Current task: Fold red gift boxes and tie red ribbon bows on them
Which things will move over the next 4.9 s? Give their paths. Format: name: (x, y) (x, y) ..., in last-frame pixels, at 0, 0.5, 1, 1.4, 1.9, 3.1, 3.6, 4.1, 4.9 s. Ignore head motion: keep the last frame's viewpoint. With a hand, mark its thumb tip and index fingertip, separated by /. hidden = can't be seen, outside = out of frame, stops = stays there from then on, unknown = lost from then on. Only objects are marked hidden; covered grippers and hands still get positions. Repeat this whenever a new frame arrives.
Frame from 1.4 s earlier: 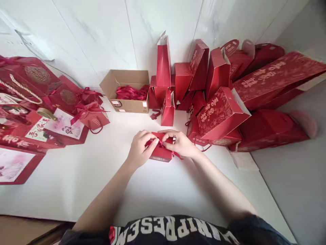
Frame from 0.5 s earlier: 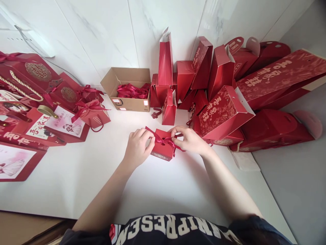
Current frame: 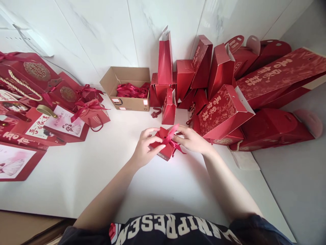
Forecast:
small red gift box with ribbon bow: (165, 143) (164, 144) (165, 144) (164, 144) (164, 147) (164, 148) (165, 150) (165, 151) (164, 152)
left hand: (163, 145)/(163, 144) (155, 142)/(160, 137) (157, 143)/(161, 141) (156, 139)/(159, 140) (160, 143)/(156, 147) (159, 139)/(155, 147) (161, 144)/(157, 148) (162, 145)/(159, 152) (165, 155)/(159, 153)
right hand: (172, 136)/(169, 137) (171, 140)/(172, 142) (174, 134)/(172, 137) (170, 138)/(173, 141) (170, 135)/(172, 137) (172, 143)/(172, 143) (178, 136)/(176, 139) (170, 146)/(171, 146) (170, 151)/(177, 152)

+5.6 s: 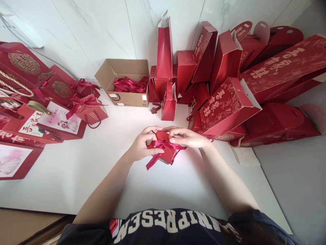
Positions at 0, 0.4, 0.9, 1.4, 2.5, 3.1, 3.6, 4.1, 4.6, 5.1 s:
small red gift box with ribbon bow: (165, 147) (165, 146) (164, 146) (164, 146) (159, 144) (159, 144) (160, 142) (162, 142) (161, 136) (163, 137)
left hand: (164, 151)/(154, 149) (164, 153)/(154, 151) (160, 146)/(149, 148) (158, 140)/(150, 148) (155, 137)/(144, 144) (156, 135)/(145, 144) (154, 133)/(145, 143) (152, 135)/(146, 144) (159, 139)/(161, 149) (157, 138)/(155, 148)
right hand: (170, 141)/(173, 145) (172, 140)/(177, 145) (174, 138)/(178, 144) (171, 129)/(172, 134) (170, 145)/(173, 143) (174, 146)/(173, 150) (176, 143)/(181, 148) (170, 132)/(167, 130) (167, 136)/(171, 142) (171, 129)/(174, 138)

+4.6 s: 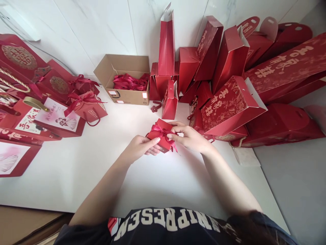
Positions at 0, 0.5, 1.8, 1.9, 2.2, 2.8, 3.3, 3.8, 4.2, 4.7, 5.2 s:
left hand: (160, 138)/(161, 148) (157, 137)/(155, 148) (157, 139)/(160, 137) (158, 139)/(159, 139) (157, 138)/(153, 145) (160, 139)/(154, 144) (160, 139)/(154, 145) (159, 138)/(154, 145) (157, 139)/(152, 145) (160, 140)/(153, 145) (158, 140)/(160, 142)
right hand: (168, 136)/(172, 142) (172, 128)/(175, 137) (172, 127)/(176, 136) (170, 130)/(174, 137) (170, 130)/(176, 138) (172, 136)/(167, 136) (170, 132)/(173, 136) (172, 134)/(172, 131) (173, 130)/(172, 133) (173, 135)/(168, 132) (171, 134)/(168, 137)

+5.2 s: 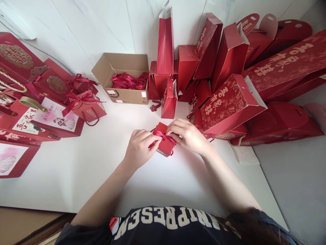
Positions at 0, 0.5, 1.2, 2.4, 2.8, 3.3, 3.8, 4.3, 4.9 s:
left hand: (158, 139)/(160, 141) (154, 142)/(161, 142) (155, 139)/(154, 155) (156, 145)/(153, 154) (151, 146)/(143, 151) (159, 144)/(156, 145) (156, 141)/(150, 147) (155, 136)/(150, 147) (151, 132)/(147, 142)
right hand: (170, 133)/(168, 136) (173, 132)/(168, 135) (172, 126)/(173, 133) (171, 137)/(175, 140) (171, 143)/(174, 146) (170, 140)/(172, 147) (169, 140)/(174, 147) (171, 137)/(174, 145) (173, 132)/(176, 140)

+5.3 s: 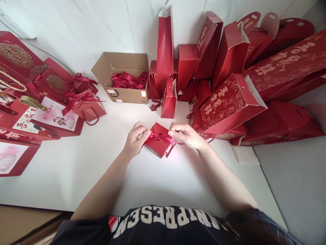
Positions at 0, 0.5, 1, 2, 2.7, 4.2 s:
small red gift box with ribbon bow: (159, 140) (159, 140) (154, 139) (153, 141) (155, 141) (152, 140)
left hand: (150, 130)/(145, 140) (150, 133)/(143, 142) (144, 129)/(137, 140) (145, 132)/(135, 141) (146, 131)/(138, 141) (151, 138)/(135, 139)
right hand: (169, 132)/(175, 139) (170, 132)/(176, 140) (169, 130)/(176, 138) (172, 136)/(179, 140) (172, 138)/(177, 145) (169, 128)/(169, 124)

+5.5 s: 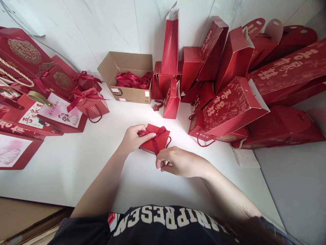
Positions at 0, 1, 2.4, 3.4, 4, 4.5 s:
small red gift box with ribbon bow: (155, 140) (159, 146) (162, 136) (157, 127) stops
left hand: (155, 134)/(138, 136) (155, 138)/(143, 143) (149, 153)/(152, 127) (154, 138)/(143, 118) (154, 135)/(140, 118) (156, 138)/(141, 121)
right hand: (166, 168)/(160, 172) (167, 138)/(173, 145) (178, 121)/(175, 126) (176, 125)/(172, 118) (165, 141)/(165, 144) (172, 134)/(171, 122)

